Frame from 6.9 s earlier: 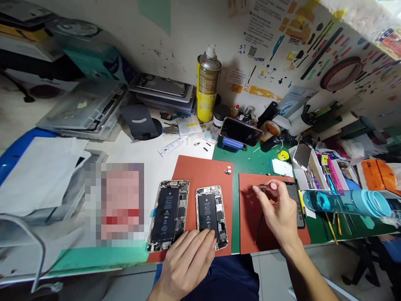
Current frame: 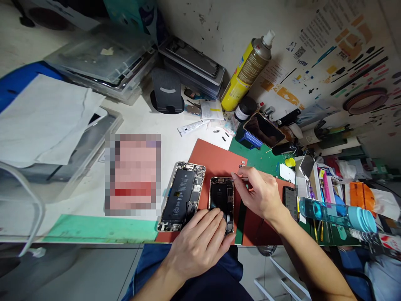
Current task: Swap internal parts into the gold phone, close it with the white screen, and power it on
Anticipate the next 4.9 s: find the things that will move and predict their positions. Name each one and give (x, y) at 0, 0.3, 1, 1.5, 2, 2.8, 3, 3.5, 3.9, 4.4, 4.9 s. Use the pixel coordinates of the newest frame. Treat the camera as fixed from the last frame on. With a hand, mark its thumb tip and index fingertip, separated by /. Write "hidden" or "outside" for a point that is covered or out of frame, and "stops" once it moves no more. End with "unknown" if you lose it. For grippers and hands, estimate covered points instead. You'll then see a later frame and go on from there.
silver precision screwdriver with red cap: (243, 177) (244, 177) (244, 178) (308, 208) (283, 204) stops
small phone camera module: (241, 166) (241, 166) (241, 166) (241, 166) (241, 166) (241, 165) (241, 165) (242, 165) (240, 165) (240, 165) (238, 175)
right hand: (237, 176)/(237, 178) (240, 176)/(237, 177) (238, 173)/(237, 176) (305, 206)/(309, 210) (281, 211)/(278, 207) (249, 168)/(240, 165) (249, 168)/(241, 166) (247, 169)/(241, 166) (247, 168)/(240, 166) (246, 167)/(238, 167) (241, 176)/(236, 177)

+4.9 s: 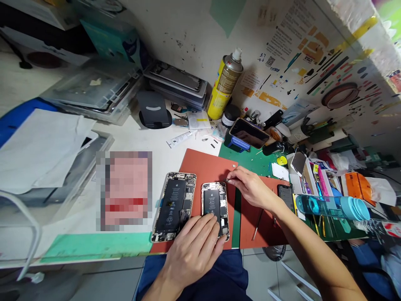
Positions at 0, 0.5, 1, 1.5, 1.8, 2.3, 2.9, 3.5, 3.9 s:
small phone camera module: (228, 179) (223, 184) (223, 183) (222, 184) (222, 184) (222, 184) (222, 184) hidden hidden
right hand: (231, 179)/(227, 181) (227, 187)/(221, 186) (229, 184)/(222, 183) (223, 181)/(221, 186) (222, 180)/(222, 185) (222, 182)/(222, 187) (222, 183)/(223, 187) (251, 194)/(254, 204) (272, 220)/(270, 224)

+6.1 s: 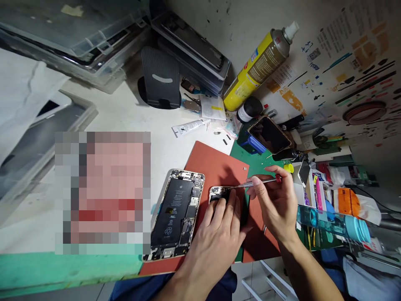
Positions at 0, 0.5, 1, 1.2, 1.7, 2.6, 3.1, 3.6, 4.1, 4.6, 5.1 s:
smaller opened phone body with black battery: (224, 216) (222, 220) (225, 226) (225, 226) (225, 226) (226, 223) (225, 223) (230, 228) (225, 226) (226, 225) (234, 287)
silver precision screwdriver with red cap: (256, 183) (273, 200) (294, 228) (295, 230) (285, 226) (284, 227) (285, 227) (284, 228) (281, 225) (282, 229) (282, 229)
left hand: (244, 225)/(237, 205) (242, 222)/(247, 213) (265, 236)/(263, 234) (249, 194)/(246, 194) (244, 173)/(240, 174) (221, 217)/(234, 208) (223, 218)/(234, 208) (219, 250)/(232, 235) (231, 259)/(225, 235) (227, 254)/(230, 234) (242, 259)/(207, 217)
right hand: (255, 181)/(265, 172) (288, 192)/(287, 190) (315, 229)/(307, 219) (310, 230)/(307, 226) (293, 226)/(298, 226) (289, 225)/(299, 227) (290, 223)/(295, 226) (280, 233)/(278, 233) (278, 232)/(282, 228) (244, 230)/(233, 222) (258, 287)/(238, 280)

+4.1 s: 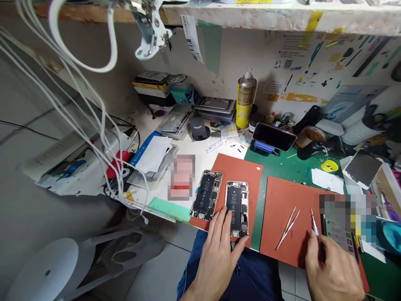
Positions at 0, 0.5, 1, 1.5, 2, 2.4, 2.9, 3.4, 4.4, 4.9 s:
smaller opened phone body with black battery: (237, 209) (236, 208) (235, 248) outside outside outside outside outside outside outside
left hand: (242, 237)/(232, 212) (241, 233)/(234, 210) (232, 219)/(223, 199) (247, 270)/(240, 254) (238, 277)/(234, 262) (242, 285)/(237, 270) (247, 290)/(240, 275) (246, 290)/(240, 273) (246, 285)/(239, 274) (246, 284)/(240, 274)
right hand: (308, 235)/(314, 232) (247, 211)/(244, 208) (249, 249)/(242, 249) (257, 265)/(251, 263) (249, 285)/(242, 279) (250, 290)/(244, 286) (252, 294)/(247, 289) (255, 295)/(247, 287) (255, 295)/(246, 292) (253, 289)/(245, 288)

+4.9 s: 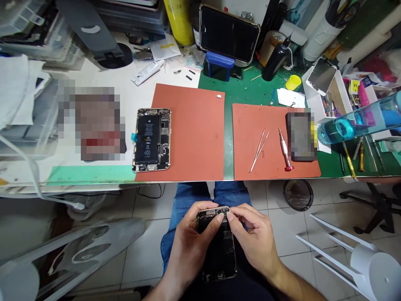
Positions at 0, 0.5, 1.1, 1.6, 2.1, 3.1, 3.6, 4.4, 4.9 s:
smaller opened phone body with black battery: (217, 242) (214, 242) (218, 242) (220, 241) (218, 239) (220, 241) (222, 241) (222, 237) (221, 235)

